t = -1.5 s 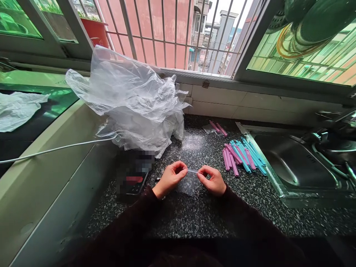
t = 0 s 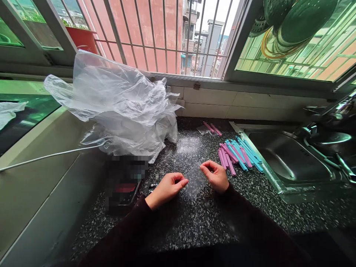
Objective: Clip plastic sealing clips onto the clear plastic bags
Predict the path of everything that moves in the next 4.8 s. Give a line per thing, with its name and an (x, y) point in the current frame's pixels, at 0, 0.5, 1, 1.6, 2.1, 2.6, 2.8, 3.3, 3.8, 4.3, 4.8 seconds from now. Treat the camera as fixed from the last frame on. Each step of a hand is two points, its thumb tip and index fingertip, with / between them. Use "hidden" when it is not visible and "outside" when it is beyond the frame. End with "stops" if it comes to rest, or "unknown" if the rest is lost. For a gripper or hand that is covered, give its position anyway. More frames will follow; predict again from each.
small clear plastic bag: (192, 180) (185, 177) (185, 181) (183, 174) (182, 177) (181, 183) (178, 179) (183, 180) (181, 179) (181, 184) (181, 185)
pink sealing clip: (229, 153) (229, 153) (229, 152) (203, 156) (185, 174) (185, 174) (182, 169) (185, 171) (186, 171) (186, 174) (185, 175)
left hand: (189, 181)/(182, 189) (185, 174)/(183, 178) (185, 173)/(182, 178) (181, 170)/(183, 173) (184, 174)/(186, 173) (184, 172)/(184, 176) (177, 165)/(177, 169) (185, 173)/(184, 172) (181, 170)/(180, 175) (176, 164)/(178, 177) (175, 164)/(177, 175)
right hand: (200, 166)/(201, 170) (219, 158)/(219, 159) (233, 158)/(234, 157) (210, 164)/(211, 164) (197, 180)/(196, 181) (197, 177)/(194, 181) (203, 173)/(198, 173) (197, 179)/(196, 177) (200, 176)/(198, 174) (200, 177)/(197, 175) (199, 179)/(196, 177)

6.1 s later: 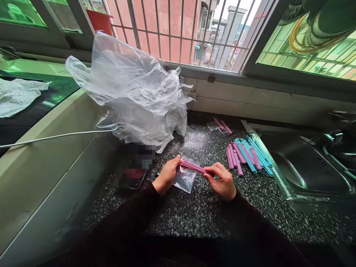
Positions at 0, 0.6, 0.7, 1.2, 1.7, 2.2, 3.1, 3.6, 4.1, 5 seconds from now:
pink sealing clip: (193, 166) (195, 166) (196, 166) (199, 166) (202, 167) (210, 168) stops
left hand: (182, 155)/(183, 166) (182, 155)/(186, 166) (182, 155)/(186, 166) (182, 155)/(185, 166) (181, 155)/(183, 166) (179, 153)/(181, 164) (176, 150)/(180, 162) (177, 151)/(179, 162) (178, 153)/(180, 164) (193, 168)/(192, 168)
right hand: (205, 173)/(203, 170) (208, 171)/(205, 168) (208, 171)/(206, 167) (210, 171)/(209, 167) (211, 171)/(211, 167) (214, 171)/(213, 168) (215, 170)/(213, 168) (214, 170)/(213, 168) (208, 171)/(209, 166) (211, 168)/(212, 166)

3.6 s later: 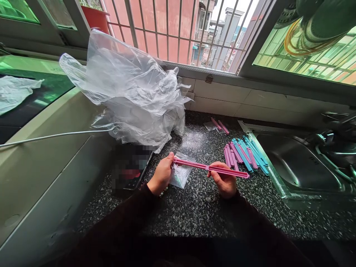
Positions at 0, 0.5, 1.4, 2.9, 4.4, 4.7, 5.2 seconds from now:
small clear plastic bag: (182, 171) (182, 173) (189, 180) (188, 176) (190, 174) stops
pink sealing clip: (208, 168) (208, 168) (210, 166) (206, 170) (193, 166) (190, 165) (189, 164)
left hand: (174, 151)/(177, 162) (176, 153)/(178, 164) (191, 168)/(190, 168) (187, 164)/(185, 169) (188, 166)/(188, 168) (189, 167)/(190, 168) (190, 167)/(192, 166)
right hand: (212, 170)/(210, 168) (206, 170)/(207, 166) (208, 167)/(209, 166) (206, 172)/(204, 169) (208, 173)/(208, 170) (207, 173)/(204, 169) (206, 173)/(202, 168)

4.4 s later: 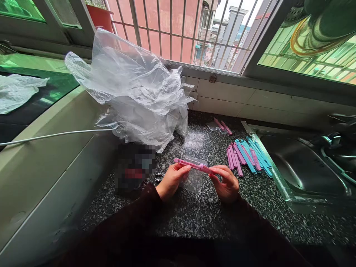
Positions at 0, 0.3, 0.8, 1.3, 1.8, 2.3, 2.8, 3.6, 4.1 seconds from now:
small clear plastic bag: (193, 175) (194, 175) (194, 175) (193, 175) (190, 176) (190, 178) (190, 178) (204, 167) (192, 175)
pink sealing clip: (196, 166) (193, 166) (192, 165) (191, 165) (190, 165) (194, 171) (194, 170) (204, 158) (195, 166)
left hand: (191, 166)/(191, 169) (192, 167)/(193, 169) (194, 168)/(194, 167) (194, 169)/(194, 167) (190, 162)/(186, 169) (194, 166)/(191, 170) (192, 165)/(188, 171) (197, 172)/(194, 181) (192, 164)/(192, 166)
right hand: (211, 174)/(211, 171) (210, 174)/(207, 170) (209, 174)/(205, 169) (208, 173)/(202, 169) (205, 176)/(203, 170) (201, 178)/(203, 181) (201, 177)/(203, 181) (212, 167)/(213, 171) (197, 180)/(199, 178)

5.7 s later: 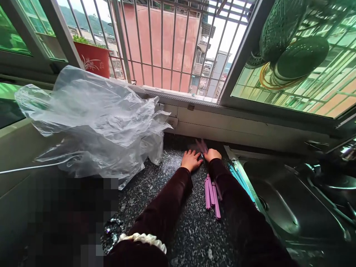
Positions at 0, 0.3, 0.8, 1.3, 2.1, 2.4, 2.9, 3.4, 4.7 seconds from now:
small clear plastic bag: (197, 154) (194, 152) (191, 150) stops
small clear plastic bag: hidden hidden hidden (164, 182) (151, 211) (149, 214) (157, 212) (157, 216) (152, 209)
left hand: (202, 160)/(200, 153) (197, 158)/(193, 148) (175, 200)/(178, 190) (147, 204)/(151, 201) (138, 206)/(137, 212) (137, 205)/(135, 213) (137, 219)/(140, 221) (139, 218)/(145, 218) (135, 208)/(133, 212)

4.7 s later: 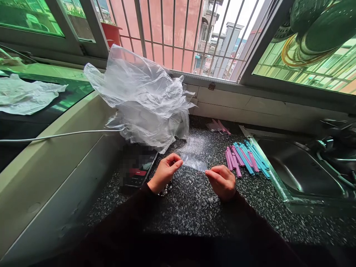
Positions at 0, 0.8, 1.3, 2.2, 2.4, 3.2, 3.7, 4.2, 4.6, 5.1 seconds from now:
small clear plastic bag: (194, 162) (195, 166) (189, 168) (192, 182) (191, 184) (192, 185) (191, 186) (192, 187) (193, 188) (196, 180)
left hand: (183, 161)/(180, 165) (185, 164)/(182, 166) (181, 163)/(181, 165) (190, 168)/(187, 170) (190, 169)/(187, 172) (191, 173)/(187, 177) (192, 174)/(189, 177) stops
right hand: (208, 173)/(205, 173) (210, 166)/(209, 169) (199, 179)/(201, 182) (202, 174)/(204, 178) (201, 176)/(202, 178) (201, 175)/(202, 180) (199, 176)/(201, 181) (200, 177)/(201, 181) (200, 178)/(201, 182) (205, 173)/(207, 176)

